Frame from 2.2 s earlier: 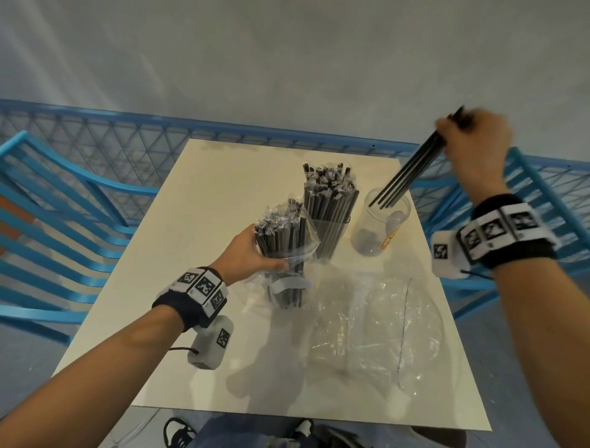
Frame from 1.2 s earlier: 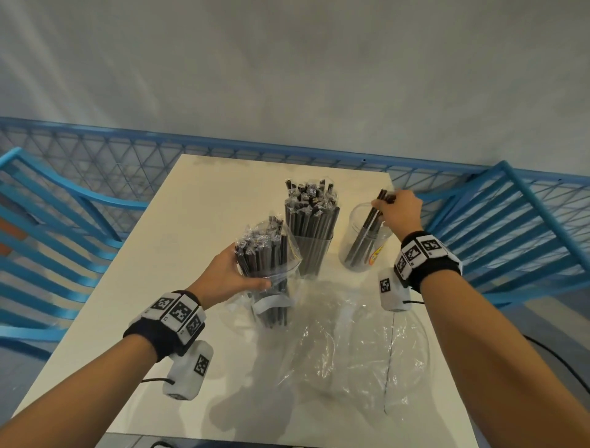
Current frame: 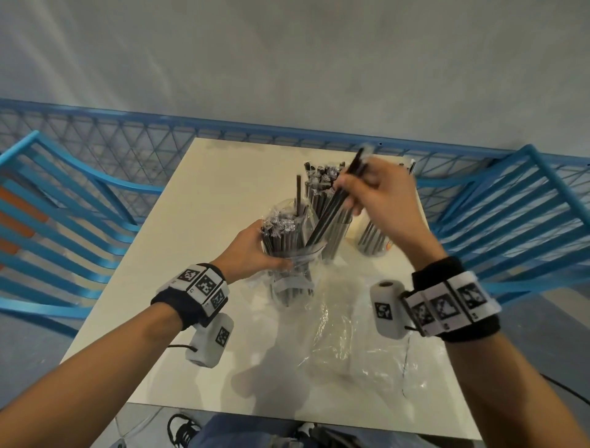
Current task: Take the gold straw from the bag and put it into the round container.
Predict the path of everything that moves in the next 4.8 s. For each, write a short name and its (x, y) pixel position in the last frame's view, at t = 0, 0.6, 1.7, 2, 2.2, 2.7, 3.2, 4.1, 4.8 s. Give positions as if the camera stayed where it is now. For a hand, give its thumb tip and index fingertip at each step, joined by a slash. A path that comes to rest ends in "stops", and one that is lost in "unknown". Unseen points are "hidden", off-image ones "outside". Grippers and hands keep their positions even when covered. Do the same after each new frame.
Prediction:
bunch of black straws: (334, 205) (401, 159) hidden hidden hidden hidden hidden hidden hidden
bunch of black straws: hidden hidden hidden hidden (310, 229) (327, 206) (406, 122) (404, 161) (475, 120)
single wrapped black straw: hidden hidden hidden hidden hidden hidden (315, 225) (317, 230) (356, 218)
right hand: (343, 177)/(341, 170) (423, 116)/(423, 118) (315, 221)/(318, 208) (291, 233)/(300, 230) (307, 217)/(317, 221) (330, 164)/(333, 173) (447, 52)/(446, 56) (445, 107)/(443, 114) (530, 49)/(528, 73)

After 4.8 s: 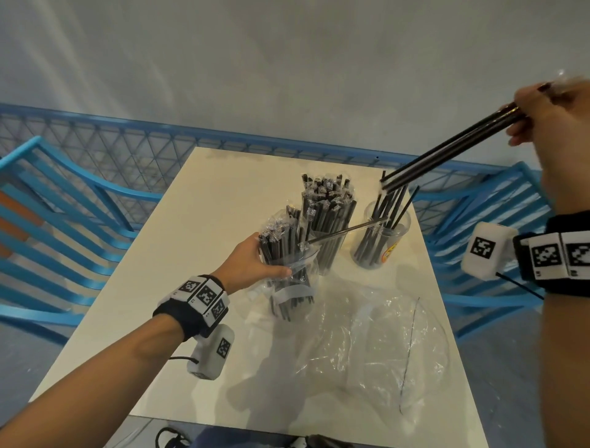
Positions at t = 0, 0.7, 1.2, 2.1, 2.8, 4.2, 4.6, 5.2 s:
bunch of black straws: (466, 139) (383, 224) hidden hidden hidden hidden hidden hidden
single wrapped black straw: (348, 230) (348, 230) (360, 229) (396, 212) hidden hidden hidden hidden
bunch of black straws: hidden hidden hidden hidden (306, 236) (437, 151) (384, 222) hidden
right hand: (516, 75)/(515, 97) (386, 210)/(387, 195) (355, 234)/(354, 221) (413, 186)/(414, 174) (298, 227)/(306, 219) (464, 96)/(470, 90) (384, 199)/(390, 196) (347, 194)/(344, 182)

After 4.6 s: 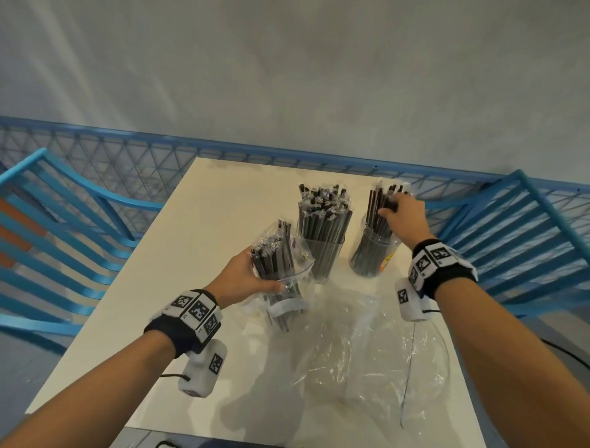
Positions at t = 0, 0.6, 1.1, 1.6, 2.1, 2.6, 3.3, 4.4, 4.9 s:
bunch of black straws: hidden hidden hidden (309, 244) (292, 262) (315, 225) (310, 214) (309, 222) (430, 117)
right hand: (380, 208)/(386, 205) (342, 204)/(338, 192) (284, 253)/(286, 243) (308, 216)/(309, 218) (283, 253)/(284, 244) (320, 190)/(318, 191) (304, 172)/(307, 173) (304, 188)/(310, 186) (450, 53)/(451, 56)

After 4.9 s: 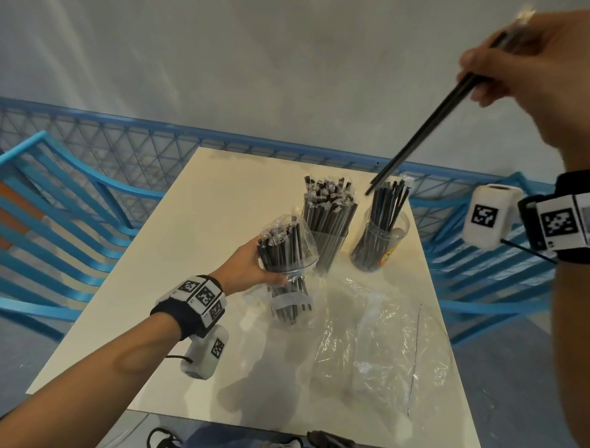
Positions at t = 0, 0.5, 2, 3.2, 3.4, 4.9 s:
bunch of black straws: (442, 111) (386, 224) hidden hidden hidden hidden
bunch of black straws: hidden hidden (317, 227) (447, 151) (396, 215) hidden
right hand: (468, 46)/(467, 50) (386, 195)/(393, 200) (319, 188)/(320, 191) (470, 93)/(472, 99) (405, 175)/(407, 181) (327, 195)/(326, 193)

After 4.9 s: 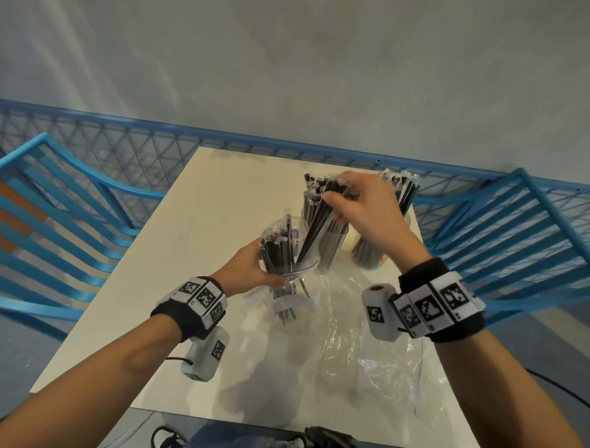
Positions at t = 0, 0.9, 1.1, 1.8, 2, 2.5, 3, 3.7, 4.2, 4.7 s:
bunch of black straws: (316, 224) (429, 173) (402, 201) hidden hidden hidden hidden hidden hidden hidden
bunch of black straws with a gold straw: hidden hidden hidden hidden hidden (295, 248) (321, 211) (341, 186) (422, 180) (386, 222)
right hand: (326, 191)/(325, 190) (457, 127)/(457, 132) (415, 164)/(415, 168) (400, 174)/(395, 162) (306, 241)/(307, 222) (290, 240)/(297, 237) (335, 170)/(338, 166) (363, 135)/(367, 130) (439, 143)/(445, 142) (388, 206)/(396, 197)

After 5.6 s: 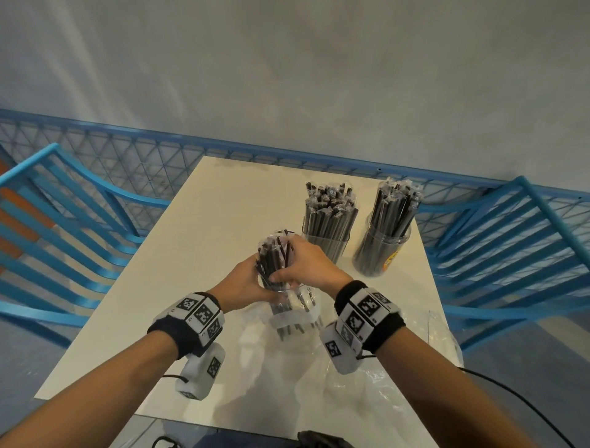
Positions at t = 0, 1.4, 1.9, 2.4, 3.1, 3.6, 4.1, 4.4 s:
clear plastic bag of straws: (289, 288) (286, 292) (285, 292) (284, 293) (283, 293) (280, 322) (275, 282) (251, 280)
bunch of black straws: (278, 266) (306, 226) (434, 170) (395, 225) hidden hidden hidden hidden
left hand: (284, 298)/(282, 263) (282, 294)/(275, 251) (280, 295)/(275, 253) (280, 297)/(272, 255) (276, 297)/(275, 253) (278, 309)/(271, 287) (273, 278)/(266, 256) (224, 254)/(214, 240)
right hand: (270, 282)/(278, 245) (310, 208)/(307, 199) (441, 144)/(444, 140) (389, 224)/(393, 222) (288, 262)/(286, 255) (276, 298)/(288, 278) (281, 265)/(275, 254) (273, 264)/(271, 256)

